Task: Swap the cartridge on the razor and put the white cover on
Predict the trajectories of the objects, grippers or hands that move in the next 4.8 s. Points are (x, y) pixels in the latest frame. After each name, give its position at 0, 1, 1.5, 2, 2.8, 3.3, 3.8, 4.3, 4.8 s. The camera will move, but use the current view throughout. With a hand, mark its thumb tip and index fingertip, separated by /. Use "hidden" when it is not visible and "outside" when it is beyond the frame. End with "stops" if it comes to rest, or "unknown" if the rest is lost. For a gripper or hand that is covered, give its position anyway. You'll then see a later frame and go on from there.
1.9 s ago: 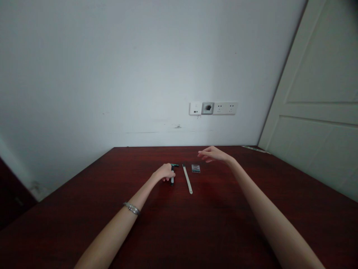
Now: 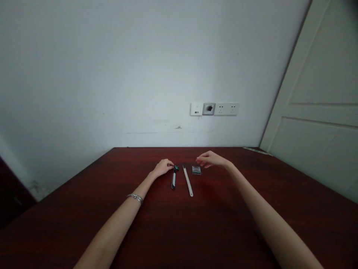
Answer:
black and silver razor with green head: (174, 178) (174, 178) (174, 178) (174, 178) (174, 178) (174, 178) (174, 178) (175, 178) (177, 160)
small dark razor cartridge: (172, 166) (186, 155) (187, 155) (196, 168) (196, 168) hidden hidden hidden hidden
left hand: (173, 167)/(173, 166) (182, 156)/(184, 155) (185, 157)/(186, 156) (183, 158)/(183, 158) (182, 159)/(182, 160) (178, 160)/(177, 161) (176, 173)/(171, 172) (176, 176)/(173, 177) (179, 158)/(175, 163)
right hand: (197, 159)/(197, 163) (189, 158)/(187, 153) (190, 157)/(189, 156) (199, 170)/(199, 169) (198, 171)/(197, 166) (199, 175)/(195, 165) (199, 168)/(196, 162) (196, 163)/(193, 161) (184, 165)/(191, 171)

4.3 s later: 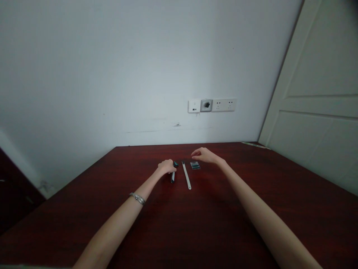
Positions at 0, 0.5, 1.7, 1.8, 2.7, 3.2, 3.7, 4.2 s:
black and silver razor with green head: (173, 173) (175, 155) (240, 163) stops
long slim white razor handle: (187, 176) (187, 176) (187, 176) (187, 176) (187, 176) (187, 174) (185, 170) (242, 160)
left hand: (175, 172)/(172, 172) (176, 154)/(173, 159) (185, 167)/(181, 173) (186, 169)/(182, 174) (183, 164)/(179, 171) (179, 154)/(178, 161) (182, 154)/(181, 160) (189, 161)/(185, 159)
right hand: (193, 158)/(191, 157) (181, 160)/(188, 165) (240, 170)/(245, 174) (241, 171)/(246, 174) (235, 168)/(242, 172) (184, 174)/(191, 174) (185, 175)/(189, 177) (240, 160)/(242, 171)

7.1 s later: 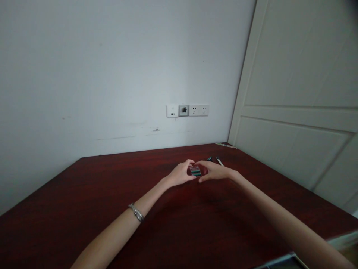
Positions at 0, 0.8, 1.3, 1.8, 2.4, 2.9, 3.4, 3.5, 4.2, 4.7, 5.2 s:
black and silver razor with green head: (211, 161) (211, 161) (211, 161) (211, 161) (211, 161) (211, 161) (211, 161) (211, 161) (214, 167) (196, 157) (168, 168)
clear razor cartridge tray: (195, 170) (230, 162) (229, 164) stops
left hand: (196, 178)/(196, 164) (173, 172)/(172, 168) (168, 173)/(168, 169) (154, 172)/(155, 167) (147, 174)/(148, 170) (147, 174)/(148, 172) (147, 174)/(148, 172) (147, 174)/(148, 172) (147, 174)/(149, 172) (149, 169)/(150, 168) (168, 165)/(168, 167)
right hand: (200, 181)/(194, 166) (232, 168)/(227, 161) (234, 168)/(226, 162) (218, 158)/(212, 148) (173, 173)/(173, 163) (176, 173)/(176, 165) (193, 161)/(193, 157) (202, 160)/(203, 156) (213, 166)/(215, 166) (196, 157)/(197, 158) (171, 168)/(171, 167)

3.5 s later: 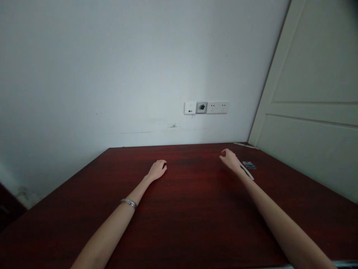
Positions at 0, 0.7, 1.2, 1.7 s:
black and silver razor with green head: (233, 163) (233, 164) (216, 153) (191, 160)
left hand: (166, 165)/(167, 164) (167, 165)/(168, 164) (168, 161)/(169, 160) (188, 158)/(188, 160)
right hand: (221, 157)/(221, 154) (231, 164)/(234, 165) (215, 153)/(215, 155) (191, 161)/(191, 160)

